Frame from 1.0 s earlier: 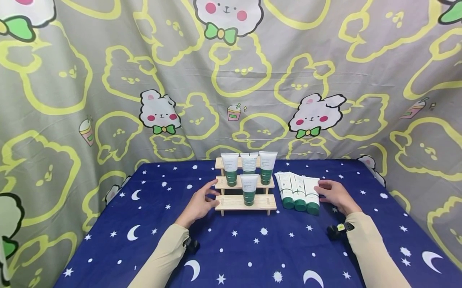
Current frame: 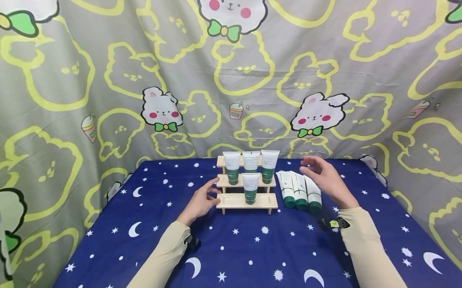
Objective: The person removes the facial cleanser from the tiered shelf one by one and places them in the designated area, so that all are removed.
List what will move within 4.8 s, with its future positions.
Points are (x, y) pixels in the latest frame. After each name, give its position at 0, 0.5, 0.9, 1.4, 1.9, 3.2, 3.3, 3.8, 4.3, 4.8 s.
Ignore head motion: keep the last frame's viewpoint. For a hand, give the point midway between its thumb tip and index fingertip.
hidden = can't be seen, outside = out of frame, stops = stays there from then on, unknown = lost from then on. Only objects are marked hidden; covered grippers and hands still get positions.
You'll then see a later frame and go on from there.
white and green facial cleanser tube: (269, 166) (269, 166) (269, 166) (269, 166) (269, 166) (304, 152) (309, 152) (331, 154) (337, 169) (332, 186)
right hand: (304, 163) (287, 156) (282, 157) (274, 164) (270, 167) (308, 156) (314, 155) (337, 156) (342, 169) (340, 183)

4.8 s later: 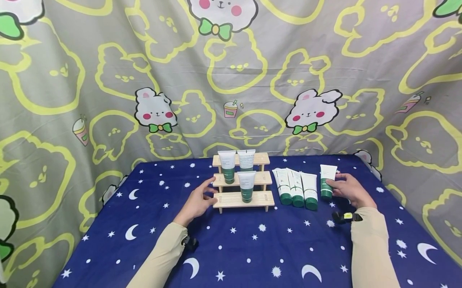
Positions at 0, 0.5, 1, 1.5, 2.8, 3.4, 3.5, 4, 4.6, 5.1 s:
white and green facial cleanser tube: (327, 182) (323, 186) (320, 187) stops
right hand: (335, 179) (329, 184) (326, 185) (321, 185) (317, 154) (298, 150) (292, 150) (271, 155) (260, 159) (256, 163)

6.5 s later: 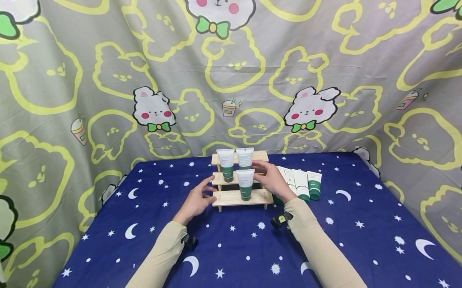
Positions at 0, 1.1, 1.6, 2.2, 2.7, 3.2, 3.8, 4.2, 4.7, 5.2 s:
white and green facial cleanser tube: (245, 162) (258, 155) (275, 147) (298, 139) (318, 138) (334, 140) (339, 154) (338, 161) (334, 172) (329, 180)
right hand: (250, 169) (260, 161) (277, 153) (300, 146) (321, 147) (339, 150) (345, 160) (344, 166) (341, 176) (336, 183)

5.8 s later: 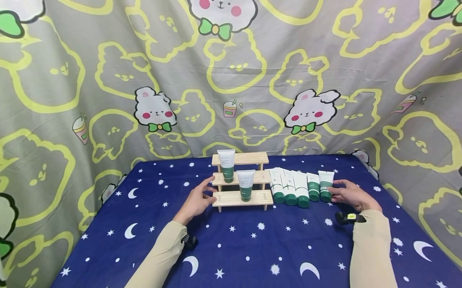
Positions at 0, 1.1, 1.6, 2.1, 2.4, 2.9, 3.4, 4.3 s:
right hand: (333, 187) (337, 177) (334, 168) (330, 162) (326, 159) (319, 155) (308, 150) (280, 153)

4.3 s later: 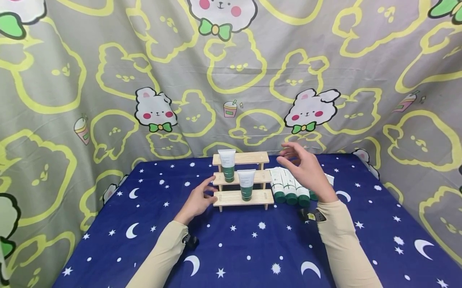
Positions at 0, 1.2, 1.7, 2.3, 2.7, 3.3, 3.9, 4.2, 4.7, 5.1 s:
white and green facial cleanser tube: (228, 166) (228, 166) (228, 166) (228, 166) (228, 165) (236, 156) (261, 151) (279, 156) (302, 161) (322, 166)
right hand: (280, 152) (242, 156) (232, 151) (229, 153) (229, 152) (240, 140) (267, 134) (286, 139) (313, 143) (335, 147)

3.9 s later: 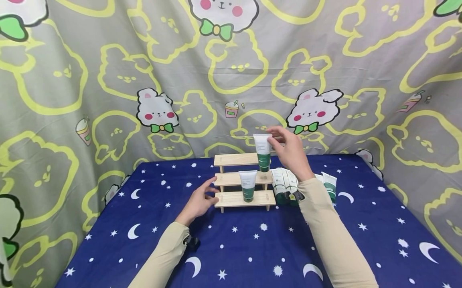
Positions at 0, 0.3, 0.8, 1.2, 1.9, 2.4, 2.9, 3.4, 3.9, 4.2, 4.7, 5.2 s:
white and green facial cleanser tube: (263, 152) (281, 157) (305, 162) (325, 167) (345, 173) (347, 182) (343, 188) (341, 194) stops
right hand: (269, 135) (288, 139) (315, 144) (338, 147) (359, 155) (360, 166) (356, 173) (350, 178) (354, 187) stops

